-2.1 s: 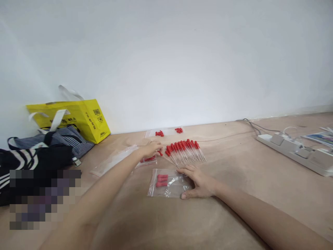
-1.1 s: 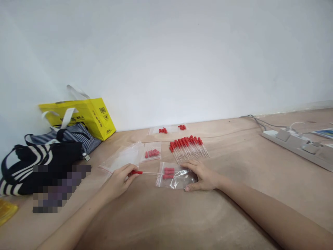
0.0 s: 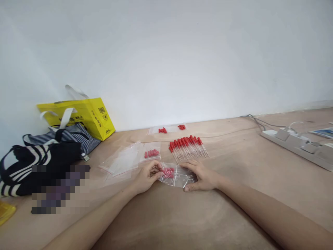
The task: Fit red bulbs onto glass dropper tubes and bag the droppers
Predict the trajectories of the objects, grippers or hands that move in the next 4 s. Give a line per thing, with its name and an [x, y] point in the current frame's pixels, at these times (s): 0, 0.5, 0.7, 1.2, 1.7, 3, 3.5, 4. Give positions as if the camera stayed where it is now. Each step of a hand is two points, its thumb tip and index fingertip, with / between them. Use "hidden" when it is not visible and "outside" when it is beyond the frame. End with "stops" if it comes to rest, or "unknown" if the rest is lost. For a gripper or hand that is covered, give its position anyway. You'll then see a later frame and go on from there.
glass dropper with red bulb: hidden hidden [174, 154] [174, 154] [172, 151] [152, 171] [172, 175] [176, 175]
left hand: [164, 174]/[162, 171] [165, 180]/[162, 175] [164, 177]/[161, 178] [169, 147]/[168, 148] [167, 136]/[166, 136] [144, 165]/[142, 164] [165, 174]/[166, 174] [166, 175]/[169, 177]

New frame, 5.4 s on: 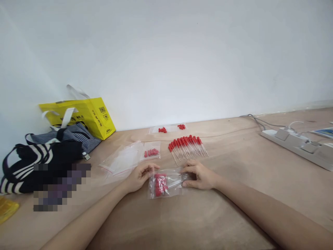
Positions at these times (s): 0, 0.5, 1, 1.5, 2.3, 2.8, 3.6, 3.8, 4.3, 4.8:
clear zip bag: [169, 183] [154, 192] [165, 169] [164, 169] [162, 168] [161, 167] [161, 165] [160, 165] [161, 164] [159, 172]
left hand: [154, 172]/[155, 175] [136, 188]/[133, 192] [155, 178]/[157, 175] [163, 180]/[161, 181] [160, 185]/[158, 179] [155, 182]/[156, 183] [165, 176]/[168, 177] [165, 175]/[167, 176] [155, 173]/[156, 173] [158, 170]/[156, 165]
right hand: [184, 189]/[179, 175] [183, 188]/[178, 177] [179, 189]/[175, 175] [172, 180]/[170, 173] [177, 176]/[173, 172] [176, 171]/[176, 173] [172, 172]/[173, 176] [171, 173]/[173, 177] [173, 170]/[173, 175] [172, 176]/[175, 180]

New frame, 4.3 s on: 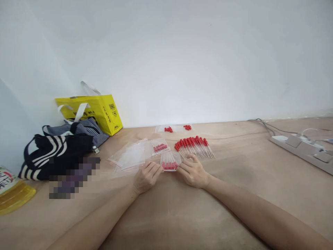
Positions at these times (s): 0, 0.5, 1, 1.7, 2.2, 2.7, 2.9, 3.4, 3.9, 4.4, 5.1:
clear zip bag: [170, 161] [167, 169] [159, 144] [163, 146] stops
clear zip bag: hidden hidden hidden [132, 152] [131, 153] [170, 170] [178, 176] [173, 176] [169, 175] stops
left hand: [163, 170]/[163, 170] [165, 167]/[163, 162] [164, 144]/[160, 141] [144, 158]/[136, 154] [126, 156]/[129, 152] [165, 169]/[165, 165] [175, 178]/[173, 173] unknown
right hand: [181, 168]/[180, 173] [179, 174]/[182, 178] [189, 181]/[190, 181] [189, 181]/[190, 181] [189, 181]/[190, 181] [185, 182]/[188, 173] [185, 180]/[186, 173] [194, 177]/[194, 175] [190, 184]/[183, 177] [187, 195]/[178, 181] [186, 190]/[180, 183]

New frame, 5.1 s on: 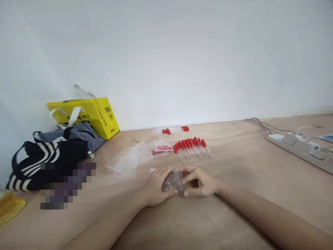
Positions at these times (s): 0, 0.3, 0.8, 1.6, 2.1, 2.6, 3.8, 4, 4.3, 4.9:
clear zip bag: [168, 181] [167, 179] [166, 180] [170, 179] [177, 177] stops
glass dropper with red bulb: hidden hidden hidden [195, 163] [184, 173] [177, 180] [177, 180] [177, 180] [175, 180] hidden
glass dropper with red bulb: hidden hidden hidden hidden hidden hidden [203, 155] [202, 161] [189, 171] [177, 177]
left hand: [177, 193]/[174, 169] [177, 191]/[175, 171] [175, 191]/[173, 172] [181, 190]/[178, 168] [189, 187]/[185, 166] [173, 189]/[174, 175] stops
right hand: [185, 195]/[179, 188] [181, 155]/[180, 156] [177, 154]/[177, 154] [195, 157]/[200, 151] [187, 171]/[189, 170] [188, 175]/[189, 176] [200, 151]/[205, 141] [200, 159]/[206, 147] [197, 162]/[198, 161] [188, 176]/[191, 176]

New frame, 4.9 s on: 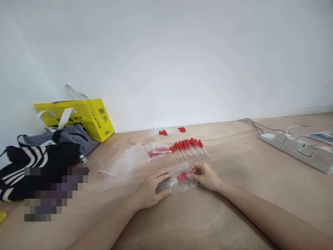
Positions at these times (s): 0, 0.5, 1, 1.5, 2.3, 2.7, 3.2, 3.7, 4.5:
glass dropper with red bulb: hidden hidden [186, 147] [199, 160] [181, 176] hidden hidden hidden hidden
glass dropper with red bulb: hidden hidden hidden hidden hidden hidden hidden [195, 146] [185, 175]
left hand: [171, 192]/[173, 176] [171, 192]/[172, 176] [171, 192]/[173, 177] [171, 192]/[173, 177] [171, 194]/[171, 176] [171, 194]/[171, 175] [165, 190]/[171, 176] [163, 191]/[171, 179] [167, 190]/[172, 176]
right hand: [186, 178]/[189, 177] [189, 147]/[190, 146] [188, 144]/[188, 138] [200, 156]/[203, 150] [188, 176]/[190, 174] [186, 180]/[190, 179] [189, 145]/[189, 143] [194, 142]/[195, 134] [191, 175]/[193, 175]

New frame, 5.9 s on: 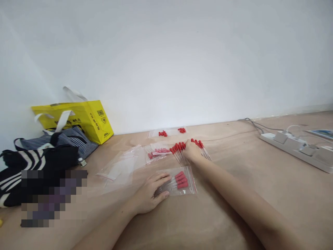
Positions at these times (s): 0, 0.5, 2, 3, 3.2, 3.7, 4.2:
clear zip bag: [176, 181] [176, 182] [175, 181] [174, 181] [173, 182] [174, 186] [168, 173]
glass dropper with red bulb: hidden [195, 150] [192, 170] hidden hidden hidden hidden
left hand: [168, 193]/[173, 178] [168, 193]/[172, 179] [168, 192]/[172, 176] [168, 191]/[172, 175] [168, 192]/[172, 175] [164, 188]/[172, 176] [165, 196]/[168, 188]
right hand: [186, 152]/[187, 146] [194, 150]/[193, 141] [197, 164]/[199, 163] [185, 182]/[188, 189] [183, 183]/[185, 187] [196, 181]/[187, 176] [185, 175]/[182, 176]

